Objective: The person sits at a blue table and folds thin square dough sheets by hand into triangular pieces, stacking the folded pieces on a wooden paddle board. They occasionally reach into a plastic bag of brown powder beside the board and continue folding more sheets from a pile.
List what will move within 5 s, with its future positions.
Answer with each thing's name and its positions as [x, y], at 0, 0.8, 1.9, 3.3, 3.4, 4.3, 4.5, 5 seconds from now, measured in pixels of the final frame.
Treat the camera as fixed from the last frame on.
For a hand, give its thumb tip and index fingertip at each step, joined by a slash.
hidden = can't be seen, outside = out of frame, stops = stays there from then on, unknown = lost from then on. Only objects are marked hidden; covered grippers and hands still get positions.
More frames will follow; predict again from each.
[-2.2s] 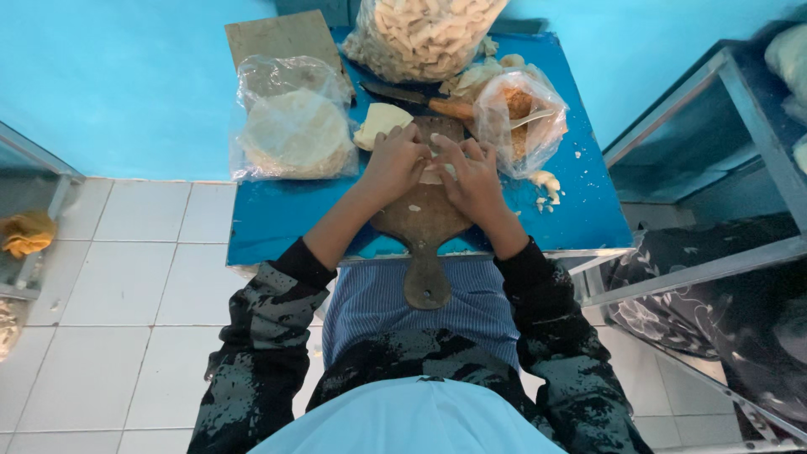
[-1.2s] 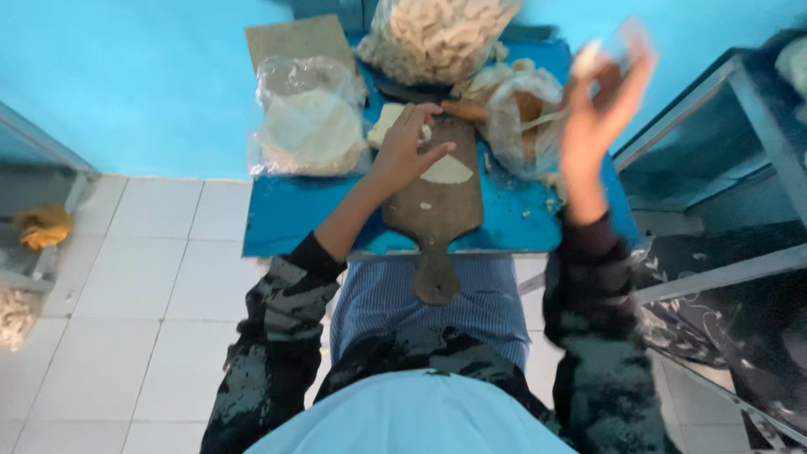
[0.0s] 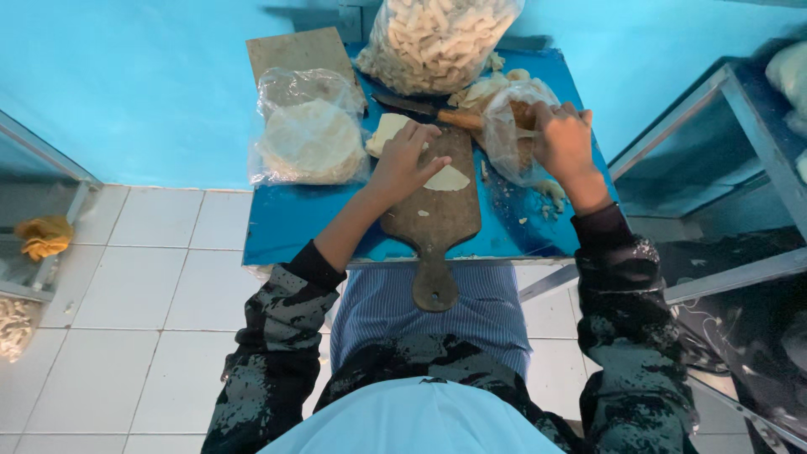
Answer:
small pale spoon: [528, 134] [552, 134] [455, 170] hidden hidden hidden hidden hidden
left hand: [447, 162]/[436, 132] [431, 182]/[413, 159] [427, 176]/[420, 160] [435, 179]/[435, 175] [435, 179]/[437, 167] [435, 180]/[436, 175] stops
right hand: [529, 137]/[536, 119] [586, 130]/[602, 117] [487, 183]/[494, 175] [449, 182]/[452, 151] [447, 184]/[451, 151] [448, 186]/[448, 149] [449, 175]/[443, 142] [443, 182]/[441, 146]

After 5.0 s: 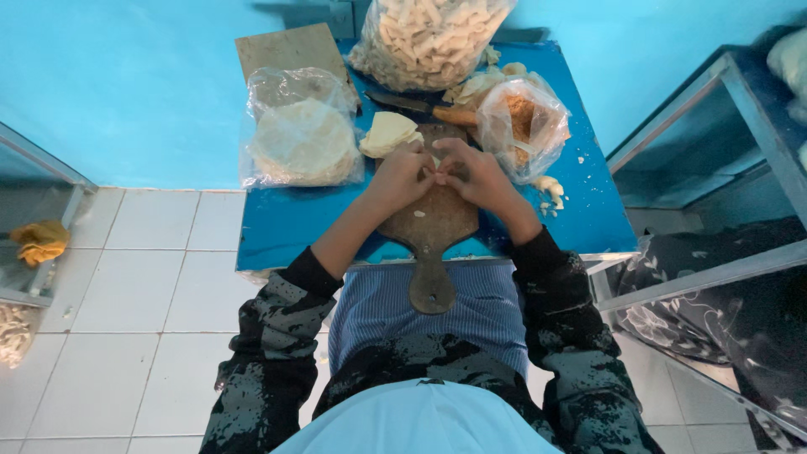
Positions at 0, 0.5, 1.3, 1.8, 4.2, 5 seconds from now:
thin triangular dough sheet: [436, 168] [436, 169] [434, 164] [436, 151] hidden hidden
left hand: [432, 177]/[428, 172] [428, 175]/[430, 171] [428, 170]/[428, 166] [426, 163]/[430, 149] outside [244, 240]/[229, 198]
right hand: [440, 180]/[437, 144] [445, 173]/[439, 133] [439, 169]/[436, 139] [450, 161]/[436, 132] [449, 157]/[448, 122] [404, 149]/[389, 119]

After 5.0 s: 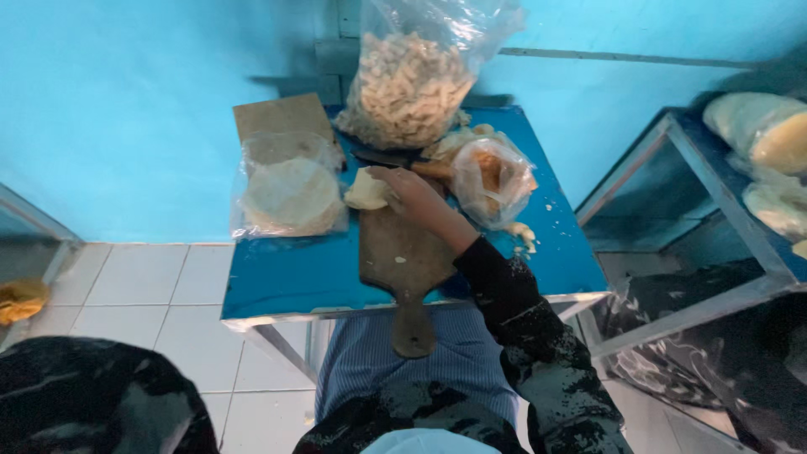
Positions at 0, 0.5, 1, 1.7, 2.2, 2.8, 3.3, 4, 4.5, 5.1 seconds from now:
stack of triangular dough sheets: [368, 190] [369, 189] [400, 161] [408, 202] [409, 203] [376, 184] [383, 189] [369, 186] stops
thin triangular dough sheet: hidden hidden hidden hidden hidden [411, 223] [409, 224] [424, 215] [422, 202] [436, 192]
left hand: [228, 279]/[217, 240] [166, 347]/[143, 316] [382, 150]/[391, 156] [414, 190]/[423, 187] [398, 204]/[419, 185] [370, 167]/[368, 143] [381, 175]/[380, 150] [417, 207]/[408, 195] [419, 201]/[409, 199] [386, 185]/[381, 182]
right hand: [388, 199]/[373, 172] [380, 179]/[372, 151] [411, 152]/[421, 124] [420, 197]/[423, 166] [443, 179]/[447, 155] [421, 216]/[413, 200] [428, 228]/[412, 210] [423, 208]/[421, 185] [430, 196]/[436, 164] [445, 184]/[448, 163]

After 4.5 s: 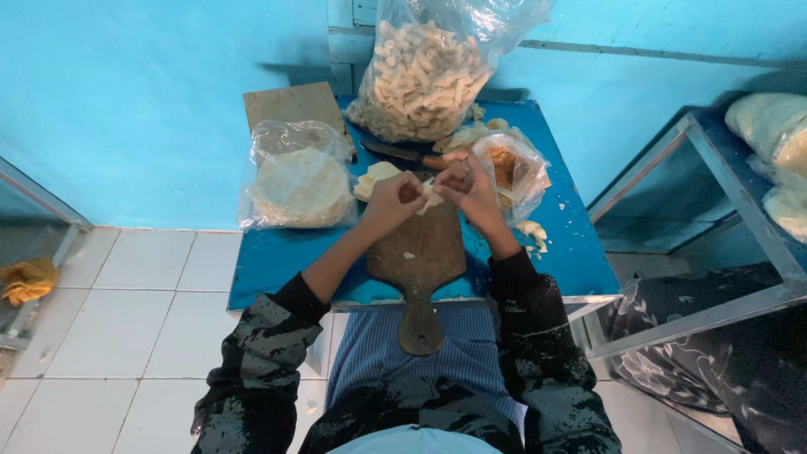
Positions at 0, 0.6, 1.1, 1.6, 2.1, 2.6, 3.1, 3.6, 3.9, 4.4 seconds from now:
thin triangular dough sheet: [431, 197] [446, 188] [431, 196] [427, 214] [429, 221] [432, 211] stops
thin triangular dough sheet: hidden [382, 212] [379, 229] [380, 238] [377, 226] [378, 222] [380, 222] [409, 218] [425, 204] [430, 224]
left hand: [428, 195]/[418, 193] [395, 178]/[390, 175] [420, 203]/[415, 196] [409, 213]/[421, 203] [385, 199]/[390, 195] [365, 209]/[363, 205] [376, 217]/[366, 209] [406, 216]/[397, 205] [417, 214]/[413, 182] [414, 222]/[416, 185]
right hand: [439, 190]/[447, 159] [455, 179]/[459, 157] [447, 191]/[447, 170] [452, 222]/[437, 208] [433, 204]/[426, 182] [439, 188]/[433, 166] [432, 191]/[429, 167] [425, 210]/[422, 168] [438, 207]/[434, 171] [444, 226]/[445, 204]

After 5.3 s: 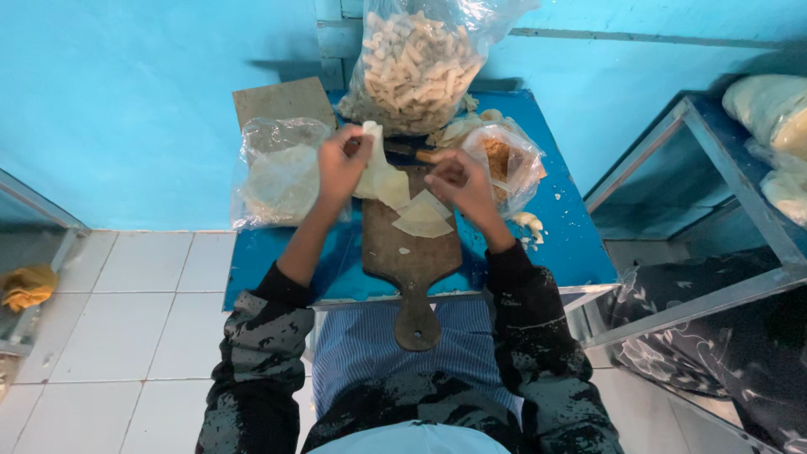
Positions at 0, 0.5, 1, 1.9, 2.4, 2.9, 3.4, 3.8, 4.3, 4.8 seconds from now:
stack of triangular dough sheets: [372, 184] [372, 184] [372, 184] [372, 184] [372, 184] [372, 184] [372, 184] [372, 184] [397, 191] [376, 178]
thin triangular dough sheet: [381, 166] [415, 183] [434, 182] [426, 235] stops
thin triangular dough sheet: hidden hidden [385, 221] [401, 205] [409, 202] [416, 210] [430, 240] [426, 249] stops
left hand: [372, 140]/[371, 138] [409, 170]/[406, 167] [414, 174]/[417, 188] [422, 217]/[400, 185] [420, 204]/[403, 163] [416, 216]/[412, 157] [407, 247]/[408, 239] [400, 260]/[405, 252] [385, 186]/[385, 175] [438, 251]/[433, 244]
right hand: [428, 182]/[434, 161] [428, 177]/[442, 146] [437, 181]/[445, 155] [434, 223]/[435, 201] [421, 206]/[424, 176] [424, 205]/[424, 174] [453, 251]/[454, 240] [455, 264]/[452, 249] [475, 265]/[482, 241] [440, 276]/[476, 249]

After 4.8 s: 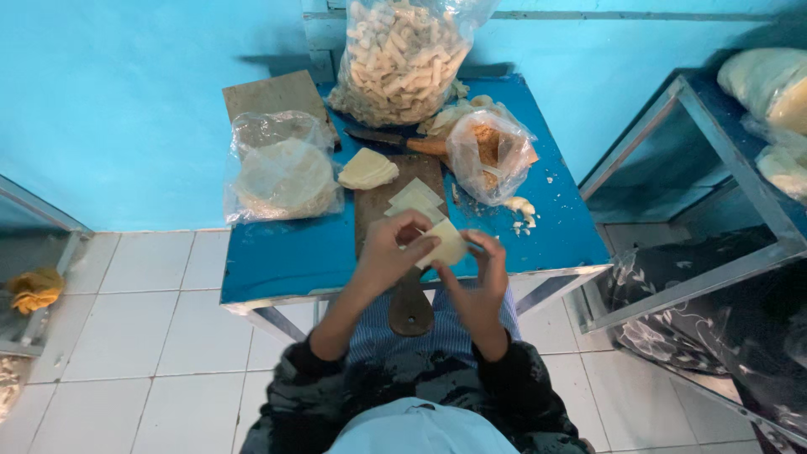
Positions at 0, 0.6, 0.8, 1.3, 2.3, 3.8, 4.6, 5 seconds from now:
thin triangular dough sheet: [441, 243] [420, 260] [431, 252] [438, 254] [427, 252] [422, 246] stops
thin triangular dough sheet: hidden hidden hidden hidden [396, 295] [420, 271] [422, 261] [419, 258]
left hand: [433, 239]/[428, 232] [411, 256]/[420, 243] [424, 269]/[429, 242] [408, 251]/[406, 239] [420, 247]/[418, 232] [415, 267]/[416, 243] [406, 261]/[398, 223] [402, 254]/[396, 212]
right hand: [436, 263]/[469, 235] [423, 277]/[455, 253] [438, 267]/[468, 244] [474, 249]/[492, 229] [443, 246]/[451, 217] [435, 262]/[438, 237] [436, 270]/[447, 225] [436, 255]/[445, 224]

